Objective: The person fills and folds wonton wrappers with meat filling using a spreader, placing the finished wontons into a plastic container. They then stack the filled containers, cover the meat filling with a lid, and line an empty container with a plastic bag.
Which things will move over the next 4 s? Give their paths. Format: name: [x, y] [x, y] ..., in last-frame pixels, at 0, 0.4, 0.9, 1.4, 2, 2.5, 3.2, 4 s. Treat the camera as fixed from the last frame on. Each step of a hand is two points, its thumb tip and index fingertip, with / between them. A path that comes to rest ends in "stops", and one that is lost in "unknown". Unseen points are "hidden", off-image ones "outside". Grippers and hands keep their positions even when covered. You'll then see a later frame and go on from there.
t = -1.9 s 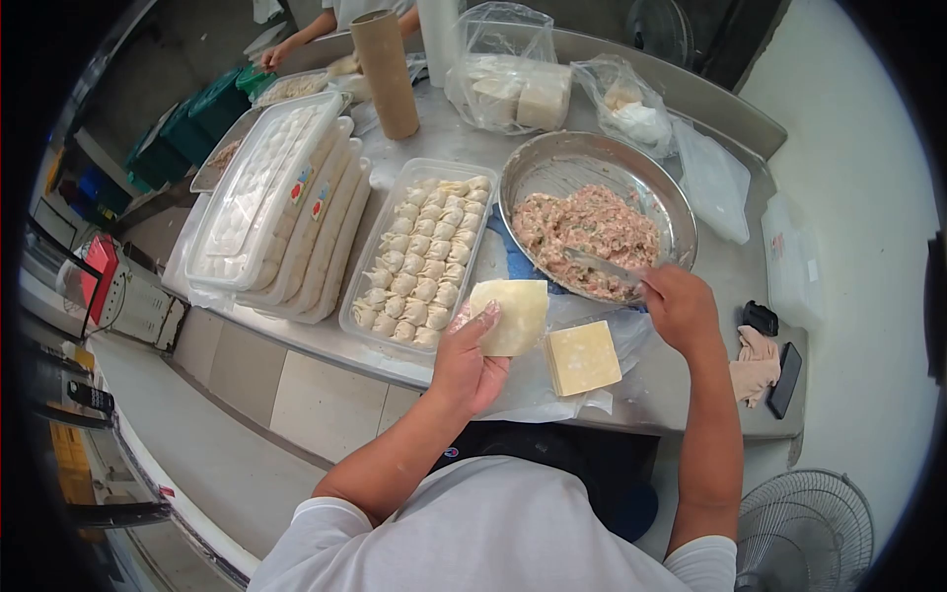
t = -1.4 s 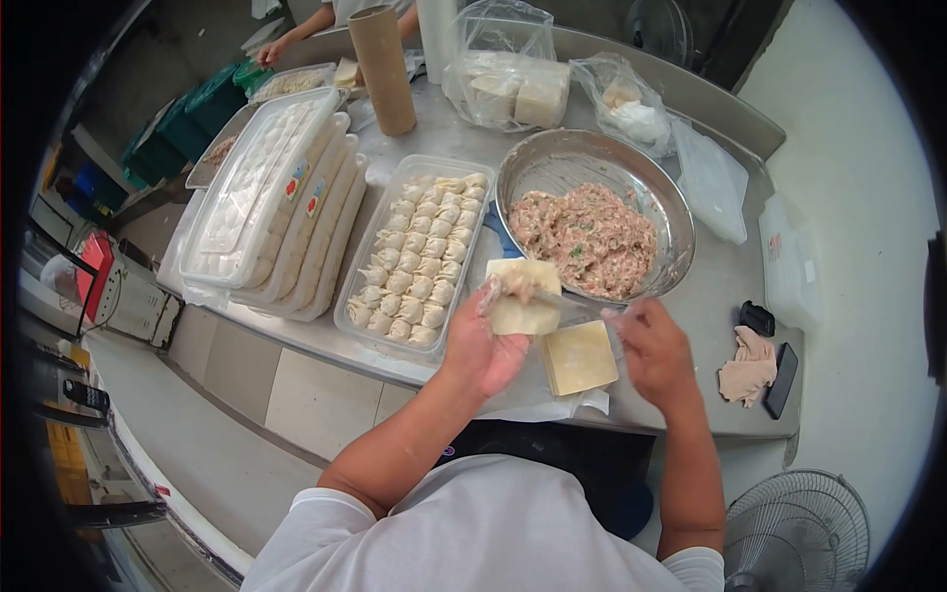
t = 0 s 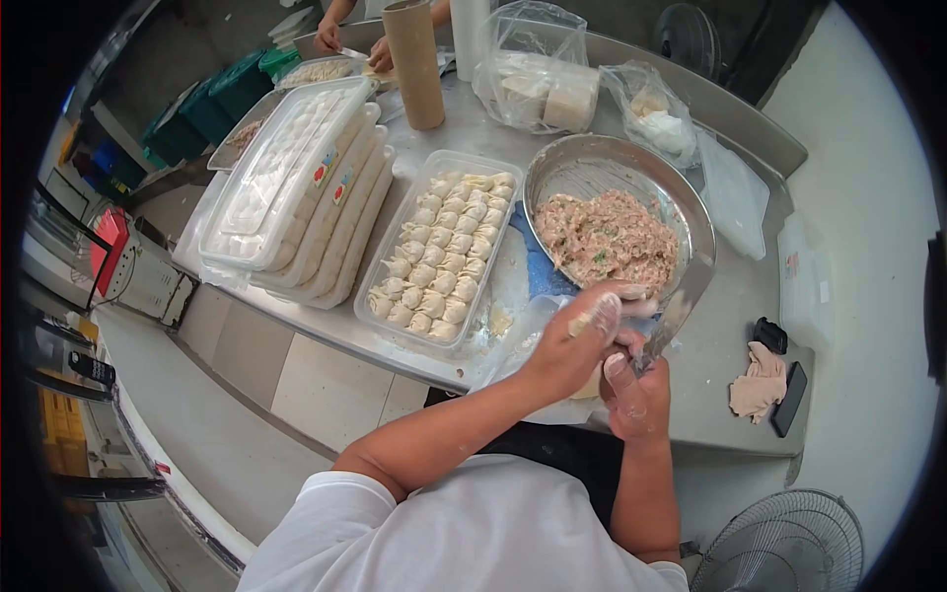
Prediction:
metal spreader: [670, 318] [673, 297] [696, 343] [670, 306] [635, 285] [617, 282] [650, 304] [600, 312]
wonton wrapper: [589, 320] [589, 333] [480, 162] [481, 167] [482, 175] stops
wonton wrapper: hidden hidden hidden [598, 360] [616, 348] [618, 347] [555, 287] [560, 287]
left hand: [618, 301]/[636, 292] [573, 337]/[607, 324] [480, 172]/[492, 159] [495, 177]/[522, 158] [605, 388]/[616, 370] [608, 384]/[617, 366] [527, 258]/[559, 249] [540, 258]/[565, 253]
right hand: [611, 353]/[604, 333] [616, 344]/[613, 324] [653, 376]/[653, 370] [694, 329]/[687, 311] [673, 301]/[676, 299] [654, 298]/[654, 292] [665, 341]/[665, 325] [642, 354]/[632, 327]

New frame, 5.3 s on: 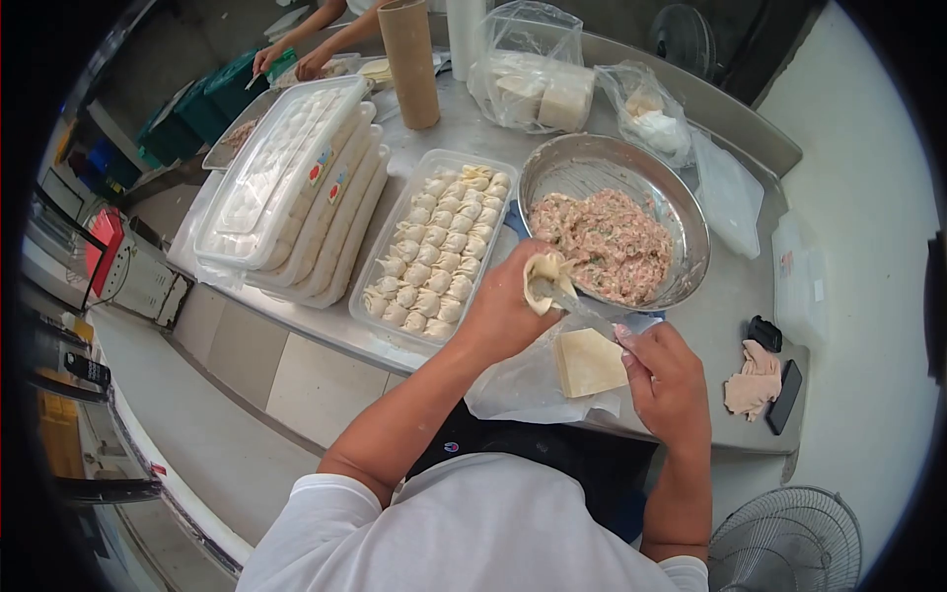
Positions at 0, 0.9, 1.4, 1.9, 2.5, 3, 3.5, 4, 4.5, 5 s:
metal spreader: [583, 312] [683, 265] [681, 317] [680, 279] [624, 258] [626, 269] [594, 304] [565, 338] [582, 309] [625, 274]
wonton wrapper: [546, 281] [584, 321] [457, 164] [464, 168] [473, 173] [473, 173] [473, 173] hidden hidden hidden
wonton wrapper: hidden hidden hidden [593, 359] [614, 353] [516, 300] [534, 308] [532, 287] [526, 275] [522, 272]
left hand: [569, 302]/[552, 250] [587, 330]/[609, 301] [457, 171]/[469, 158] [457, 181]/[479, 159] [603, 375]/[611, 362] [493, 281]/[508, 272] [502, 282]/[529, 276] [502, 262]/[532, 251] [496, 252]/[523, 238] [489, 243]/[519, 231]
right hand: [635, 353]/[630, 329] [610, 315]/[608, 297] [634, 362]/[633, 350] [673, 305]/[664, 285] [668, 277]/[661, 269] [665, 288]/[660, 281] [646, 328]/[632, 311] [627, 358]/[621, 333] [634, 356]/[628, 332] [675, 302]/[670, 290]

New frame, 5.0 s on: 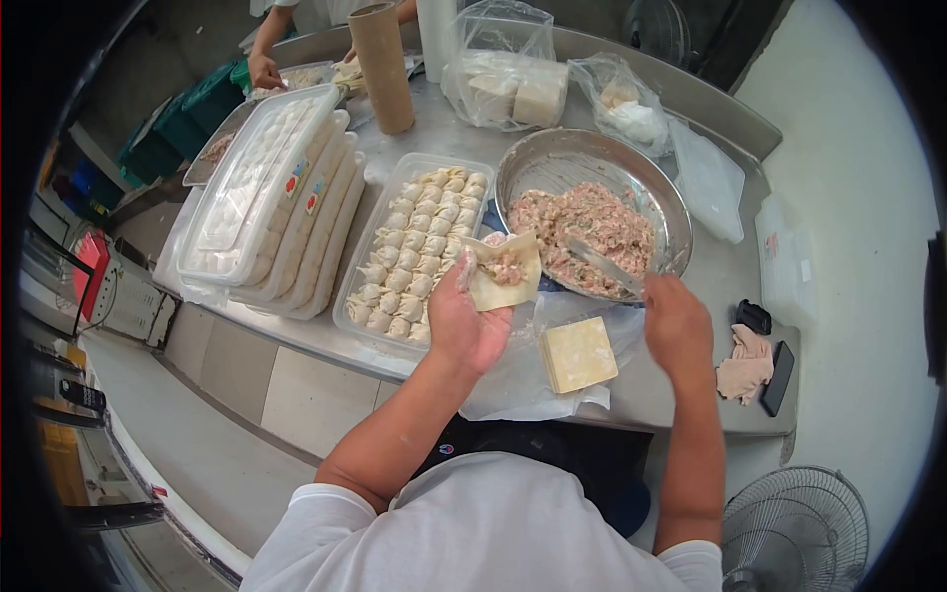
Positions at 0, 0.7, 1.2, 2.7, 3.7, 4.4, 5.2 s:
metal spreader: [607, 266] [615, 275] [599, 271] [592, 285] [661, 272] [679, 333] [584, 249]
wonton wrapper: [502, 271] [522, 269] [536, 262] [545, 255] [567, 319] [433, 158] [440, 170]
left hand: [466, 244]/[496, 230] [488, 244]/[518, 232] [502, 233]/[534, 224] [530, 257]/[542, 230] [569, 324]/[581, 289] [440, 167]/[446, 161] [503, 237]/[526, 215]
right hand: [659, 291]/[653, 280] [662, 296]/[662, 290] [650, 309]/[651, 301] [650, 342]/[642, 312] [590, 311]/[588, 304] [640, 372]/[641, 366] [642, 283]/[631, 262]

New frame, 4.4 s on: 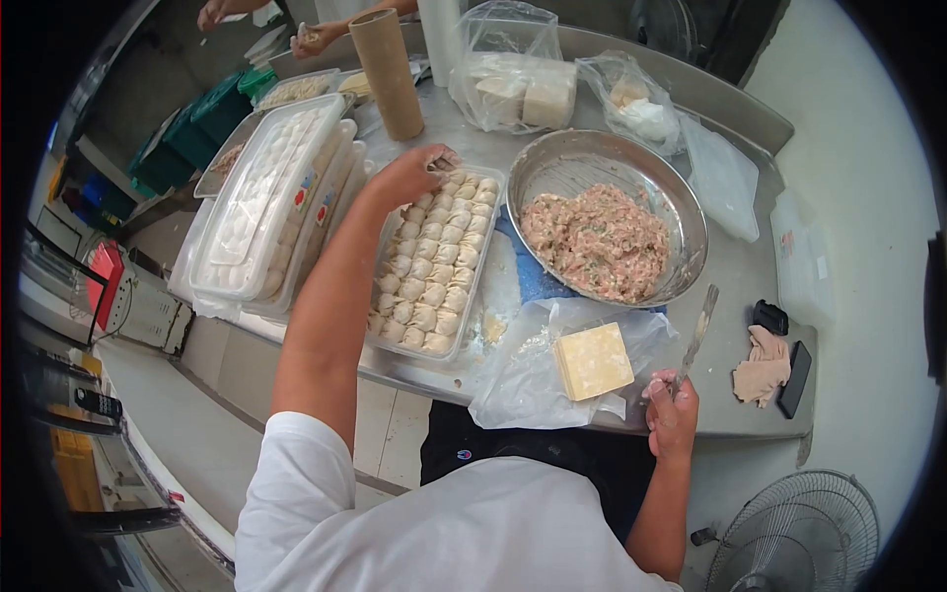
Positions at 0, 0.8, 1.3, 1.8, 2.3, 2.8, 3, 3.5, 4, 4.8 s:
metal spreader: [695, 337] [598, 255] [611, 258] [615, 262] [652, 283] [599, 321] [573, 318] [584, 334] [642, 302] [677, 314]
wonton wrapper: hidden [595, 360] [613, 351] [612, 352] [563, 303] [526, 293] [538, 294] [538, 304] [584, 319] [414, 172]
left hand: [450, 174]/[457, 167] [515, 245]/[538, 222] [602, 386]/[608, 371] [597, 383]/[608, 368] [526, 278]/[552, 271] [503, 268]/[534, 257] [508, 267]/[536, 266] [552, 308]/[545, 279] [589, 288]/[611, 298] [414, 179]/[424, 164]
right hand: [656, 377]/[657, 371] [657, 289]/[646, 267] [663, 285]/[652, 281] [654, 276]/[646, 266] [687, 311]/[680, 295] [652, 355]/[642, 334] [631, 355]/[621, 333] [637, 366]/[625, 345] [591, 344]/[588, 330] [634, 353]/[632, 338]

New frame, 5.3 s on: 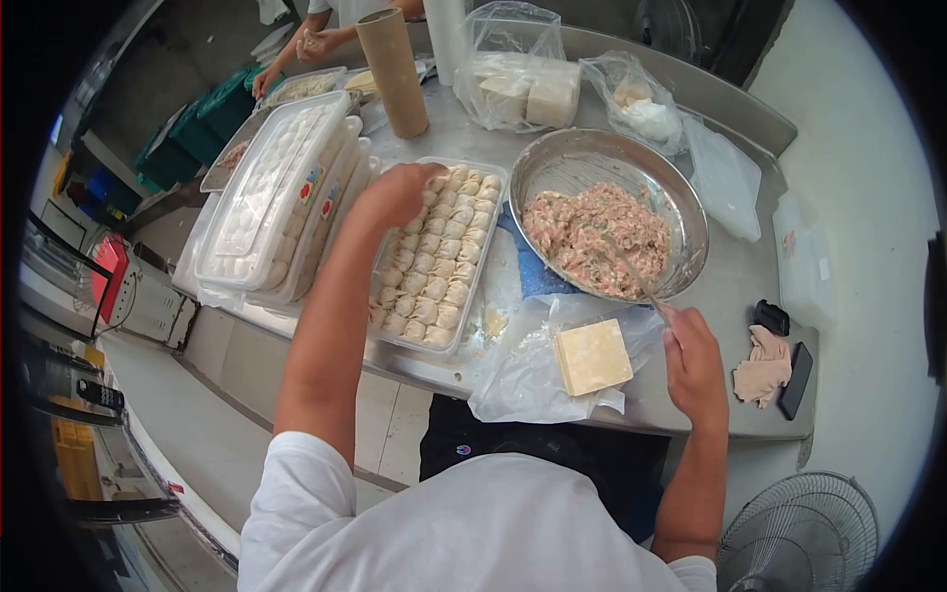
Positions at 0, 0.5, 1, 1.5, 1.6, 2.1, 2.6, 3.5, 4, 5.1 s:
metal spreader: [639, 283] [601, 270] [593, 262] [612, 278] [608, 287] [578, 315] [577, 331] [628, 271] [688, 327] [673, 329]
wonton wrapper: [593, 355] [605, 346] [611, 352] [486, 291] [487, 287] [520, 282] [542, 306] [540, 295] [431, 162] hidden
left hand: [407, 193]/[439, 173] [597, 387]/[608, 370] [602, 361]/[605, 342] [447, 270]/[477, 256] [456, 267]/[486, 254] [494, 258]/[521, 254] [548, 316]/[548, 278] [526, 297]/[556, 280] [425, 173]/[440, 155] [382, 196]/[389, 174]
right hand: [669, 329]/[661, 305] [653, 281]/[644, 278] [636, 272]/[627, 262] [649, 287]/[642, 280] [649, 300]/[639, 287] [636, 349]/[629, 328] [632, 361]/[623, 341] [587, 329]/[587, 309] [654, 362]/[657, 354] [654, 357]/[653, 354]

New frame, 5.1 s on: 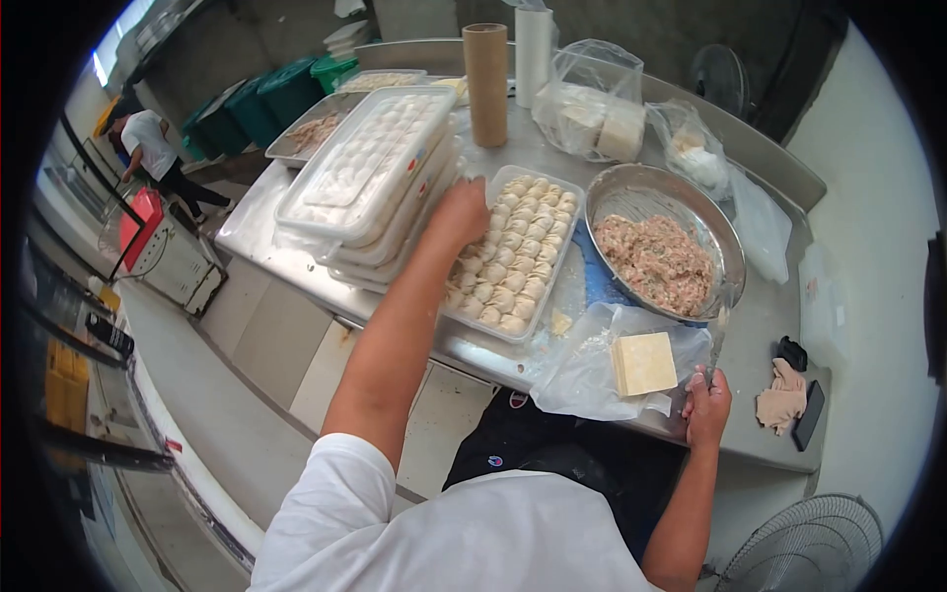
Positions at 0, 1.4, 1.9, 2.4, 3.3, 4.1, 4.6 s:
metal spreader: [716, 343] [725, 334] [719, 288] [718, 307] stops
open plastic container of wontons: [512, 253] [512, 253] [512, 253] [512, 253] [430, 261] [445, 242] [478, 224]
stack of lidded wonton containers: [373, 179] [373, 179] [373, 179] [375, 181] [324, 217] [315, 226] [327, 239]
left hand: [472, 191]/[480, 172] [425, 213]/[424, 208] [283, 262]/[293, 259] [303, 223]/[318, 221] [289, 296]/[285, 274] [313, 316]/[312, 303] [345, 339]/[343, 324]
right hand: [696, 369]/[694, 368] [709, 377]/[702, 370] [732, 304]/[735, 302] [513, 230]/[524, 223] [466, 264]/[468, 256] [487, 228]/[478, 215] [522, 209]/[518, 195]

